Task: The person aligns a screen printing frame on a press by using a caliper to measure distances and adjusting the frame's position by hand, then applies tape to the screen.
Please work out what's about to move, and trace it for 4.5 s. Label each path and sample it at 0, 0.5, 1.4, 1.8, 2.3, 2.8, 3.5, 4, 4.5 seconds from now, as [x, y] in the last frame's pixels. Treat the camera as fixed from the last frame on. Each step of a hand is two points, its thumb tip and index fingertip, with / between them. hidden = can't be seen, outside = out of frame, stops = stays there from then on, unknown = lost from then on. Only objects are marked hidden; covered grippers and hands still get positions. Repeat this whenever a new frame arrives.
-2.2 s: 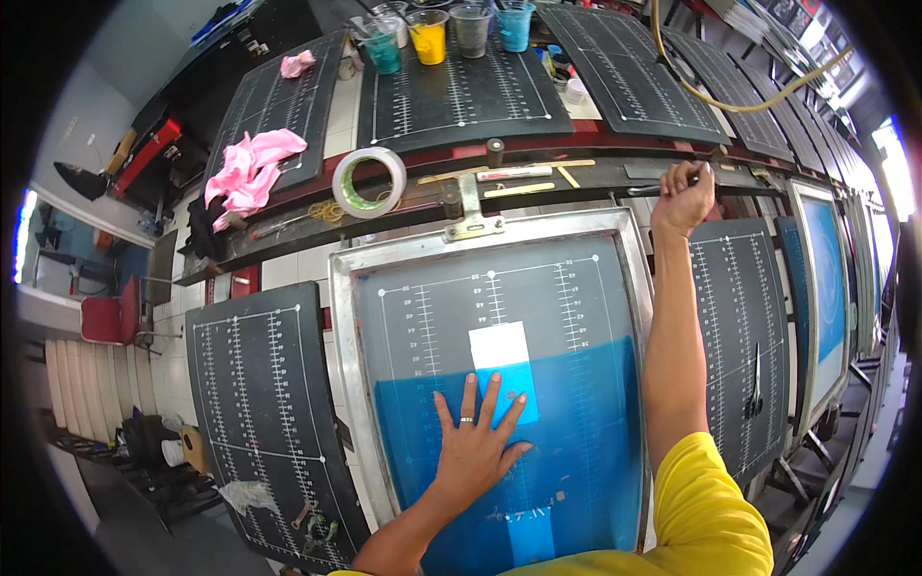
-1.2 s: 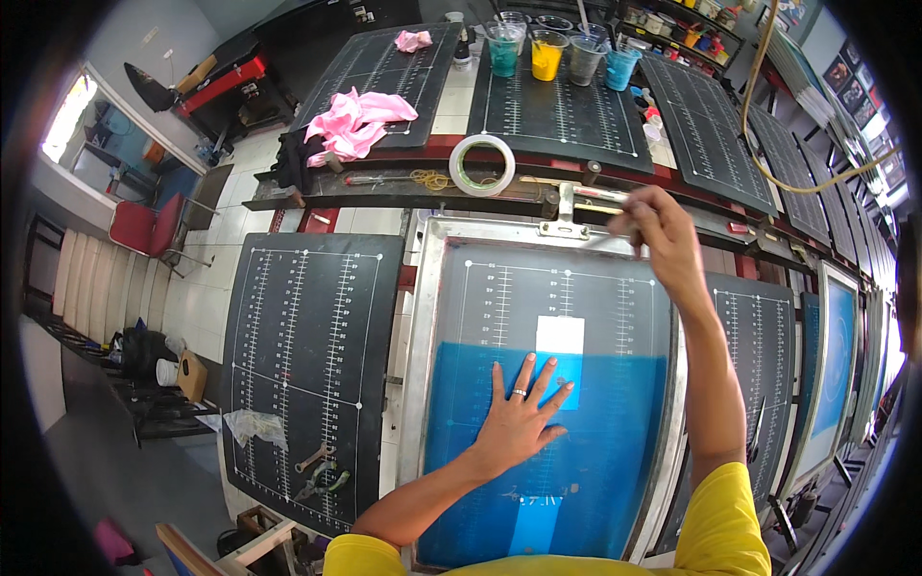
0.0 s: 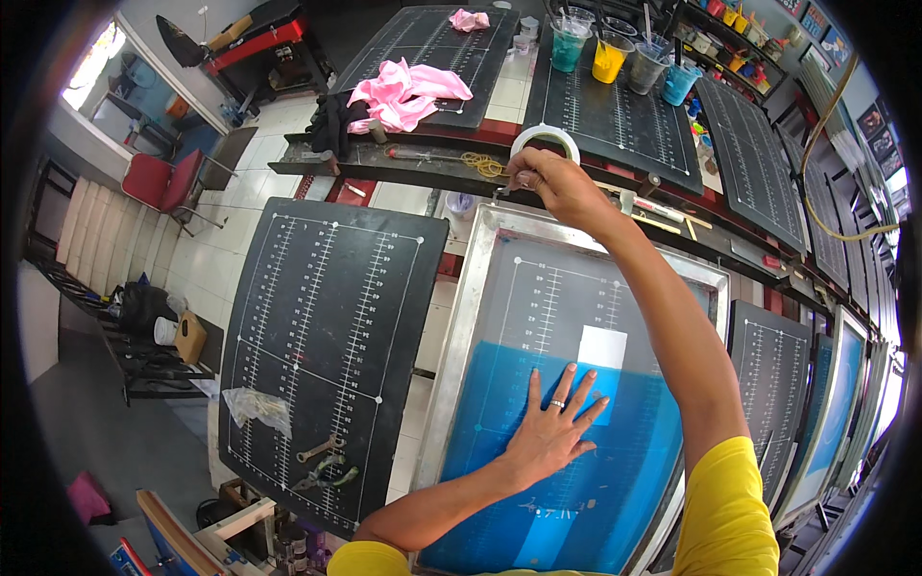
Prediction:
silver open-end wrench: [507, 187] [489, 183] hidden hidden hidden hidden hidden hidden hidden
right hand: [521, 175]/[514, 169] [496, 179]/[486, 175] [597, 432]/[616, 382] [593, 448]/[615, 394] [585, 450]/[610, 394] [586, 448]/[608, 395] [592, 438]/[606, 394] [589, 443]/[606, 395] [583, 449]/[606, 396]

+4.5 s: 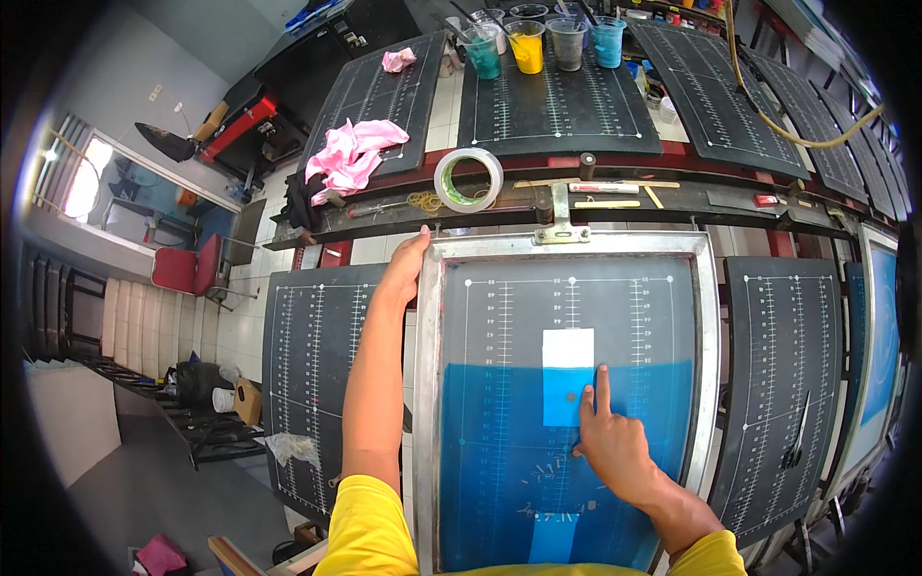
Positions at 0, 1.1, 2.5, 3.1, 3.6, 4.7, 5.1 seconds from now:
silver open-end wrench: hidden hidden hidden hidden hidden [514, 279] [496, 252]
right hand: [582, 450]/[594, 394] [579, 456]/[595, 394] [581, 452]/[595, 393] [581, 453]/[596, 392] [582, 451]/[597, 390] [500, 206]/[485, 196] [467, 193]/[450, 188]

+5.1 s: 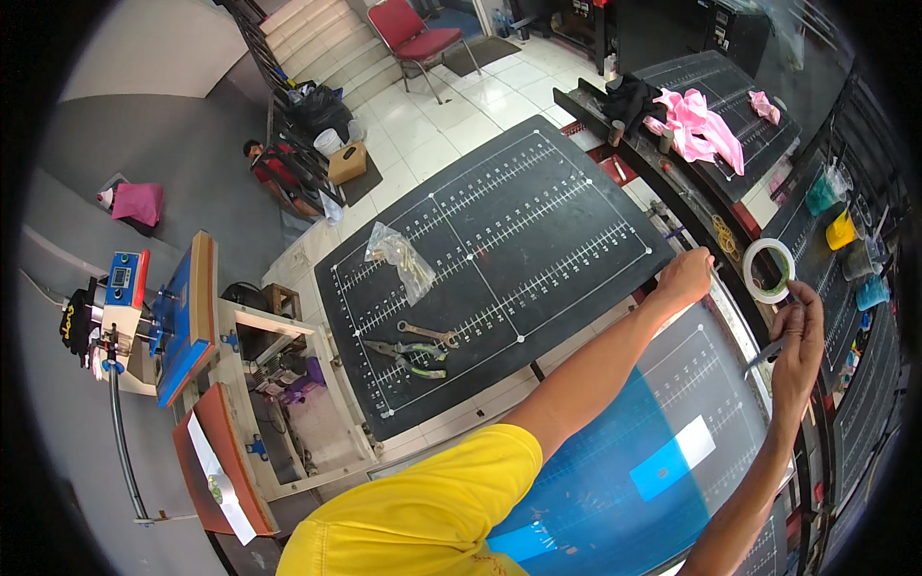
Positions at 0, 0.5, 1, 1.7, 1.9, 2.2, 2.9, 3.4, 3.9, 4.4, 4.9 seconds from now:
silver open-end wrench: [765, 353] [778, 432] [756, 347] [764, 291] [740, 289] [793, 372] hidden hidden hidden [780, 358] [745, 292]
left hand: [710, 258]/[703, 267] [711, 256]/[703, 265] [708, 258]/[702, 266] [707, 255]/[700, 263] [691, 258]/[686, 260] [735, 282]/[738, 236] [669, 324]/[720, 286] [697, 328]/[734, 292] [593, 258]/[584, 226] [699, 259]/[695, 260] [698, 258]/[697, 265]
right hand: [797, 305]/[789, 284] [828, 483]/[850, 453] [790, 308]/[792, 271] [790, 303]/[786, 284] [771, 304]/[771, 285] [815, 350]/[817, 324] [745, 407]/[751, 370] [732, 433]/[738, 396] [788, 473]/[796, 435] [817, 353]/[801, 352] [770, 300]/[759, 300]

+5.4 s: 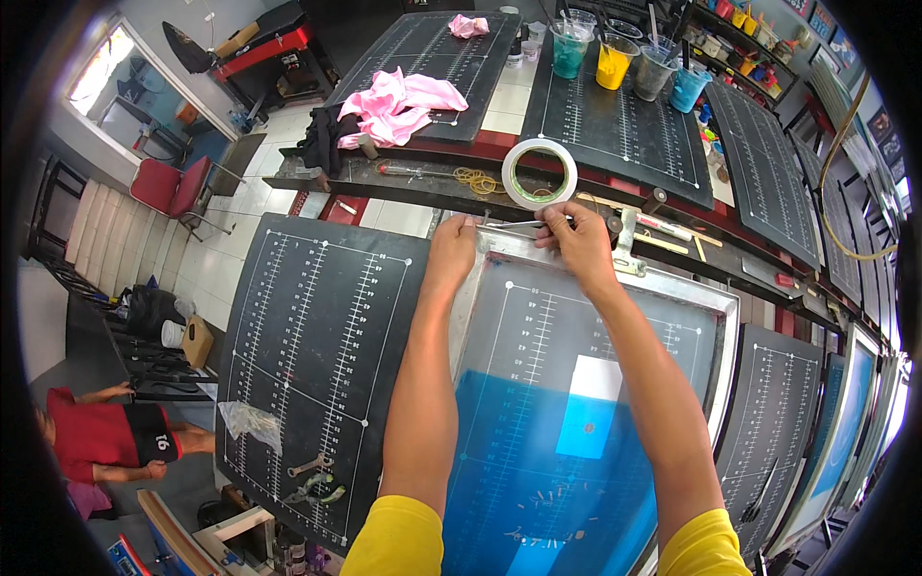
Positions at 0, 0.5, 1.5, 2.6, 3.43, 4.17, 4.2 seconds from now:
silver open-end wrench: [513, 225] [497, 228] [514, 217] [514, 227] [531, 195] [680, 515] [673, 520]
aluminium screen printing frame with blue mesh: [571, 435] [571, 435] [571, 435] [571, 435] [571, 435] [561, 416] [558, 416]
left hand: [468, 220]/[475, 221] [474, 218]/[482, 222] [473, 218]/[478, 226] [483, 218]/[486, 222] [484, 214]/[486, 220] [466, 363]/[433, 329] [455, 388]/[425, 354]
right hand: [545, 209]/[539, 217] [509, 203]/[509, 203] [543, 200]/[536, 201] [541, 214]/[535, 219] [568, 181]/[556, 186] [679, 517]/[682, 511] [671, 523]/[675, 516]

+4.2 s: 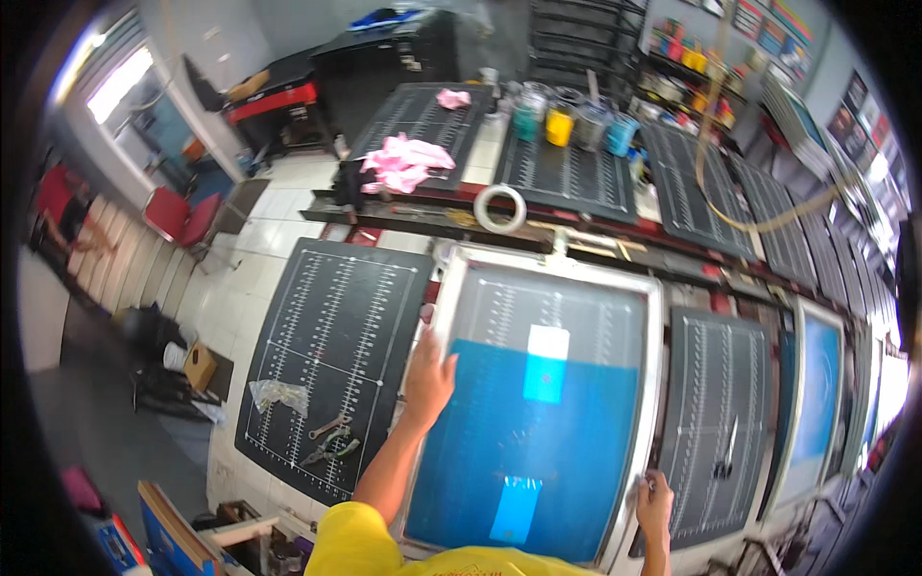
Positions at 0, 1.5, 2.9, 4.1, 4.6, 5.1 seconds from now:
silver open-end wrench: [645, 481] [653, 480] [649, 482] [605, 305] [563, 282] [556, 282]
aluminium screen printing frame with blue mesh: [533, 393] [539, 418] [541, 410] [544, 399] stops
left hand: [452, 356]/[431, 331] [400, 443]/[405, 443] [538, 277]/[534, 251] [540, 273]/[546, 256] [537, 272]/[547, 256] [549, 264]/[551, 260]
right hand: [644, 483]/[647, 478] [649, 472]/[650, 472] [644, 486]/[642, 489] [624, 326]/[617, 320] [577, 297]/[573, 292] [556, 287]/[553, 285]

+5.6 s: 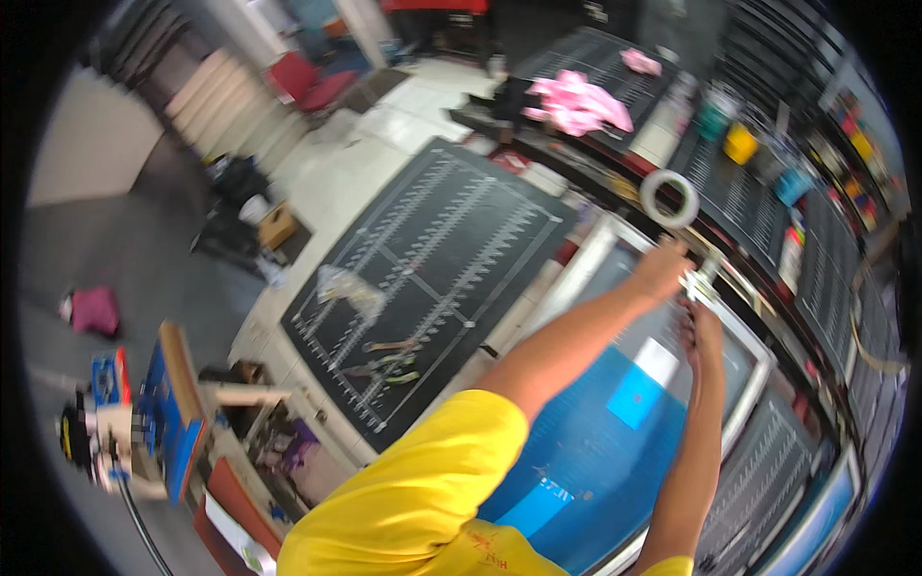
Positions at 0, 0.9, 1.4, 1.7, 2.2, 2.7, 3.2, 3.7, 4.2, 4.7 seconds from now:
silver open-end wrench: [691, 294] [734, 268] [702, 312] [700, 309] [719, 298] [707, 265] [707, 277] [701, 280] [702, 282] [719, 282]
left hand: [686, 275]/[686, 272] [667, 283]/[684, 269] [666, 281]/[681, 268] [668, 282]/[682, 268] [670, 282]/[684, 268] [663, 278]/[677, 267] [668, 283]/[683, 268] [679, 277]/[681, 266] [684, 276]/[679, 270] [677, 294]/[684, 270]
right hand: [692, 302]/[681, 302] [739, 288]/[733, 296] [701, 328]/[692, 330] [696, 324]/[683, 323] [732, 305]/[729, 308] [721, 264]/[722, 260] [699, 291]/[711, 298] [704, 301]/[706, 289] [704, 300]/[707, 293] [718, 300]/[720, 290]

